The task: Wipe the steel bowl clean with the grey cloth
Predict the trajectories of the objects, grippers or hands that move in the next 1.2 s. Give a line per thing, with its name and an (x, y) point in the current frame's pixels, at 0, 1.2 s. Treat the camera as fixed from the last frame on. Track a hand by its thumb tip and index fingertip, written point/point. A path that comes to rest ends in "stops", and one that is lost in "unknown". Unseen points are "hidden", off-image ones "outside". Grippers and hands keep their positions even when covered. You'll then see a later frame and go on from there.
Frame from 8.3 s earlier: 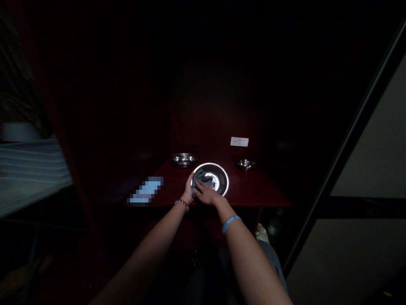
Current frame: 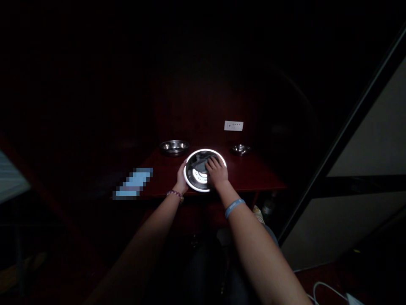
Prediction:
grey cloth: (203, 164) (206, 174)
right hand: (208, 173)/(206, 164) (206, 180)/(211, 178)

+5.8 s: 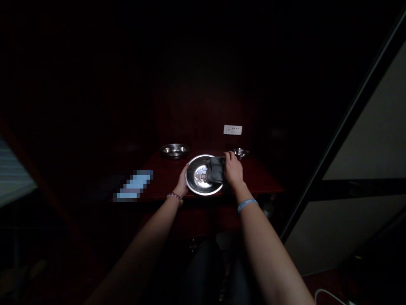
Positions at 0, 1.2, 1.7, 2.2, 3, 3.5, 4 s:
large steel bowl: (205, 175) (205, 174) (204, 175) (203, 175) (205, 161) (211, 158) (206, 166)
grey cloth: (216, 169) (217, 170) (215, 170) (216, 173) (218, 162) (224, 159) (218, 161)
left hand: (190, 164)/(196, 164) (191, 164)/(196, 163) (190, 164)/(196, 164) (189, 163)/(195, 164) (181, 162)/(190, 158) (202, 170)/(200, 164) unknown
right hand: (230, 165)/(224, 154) (221, 169)/(230, 160) (218, 172)/(224, 172) (218, 177)/(223, 176) (219, 165)/(221, 167) (227, 161)/(228, 163) (222, 163)/(228, 165)

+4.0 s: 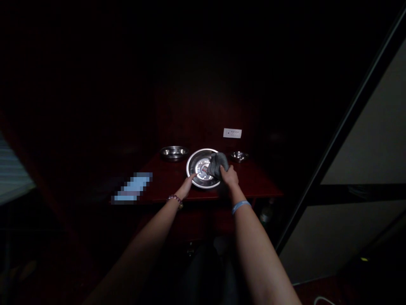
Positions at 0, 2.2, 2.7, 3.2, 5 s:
grey cloth: (218, 164) (219, 174) (219, 173) (220, 173) (213, 174)
right hand: (221, 166)/(227, 169) (217, 175)/(217, 175) unknown

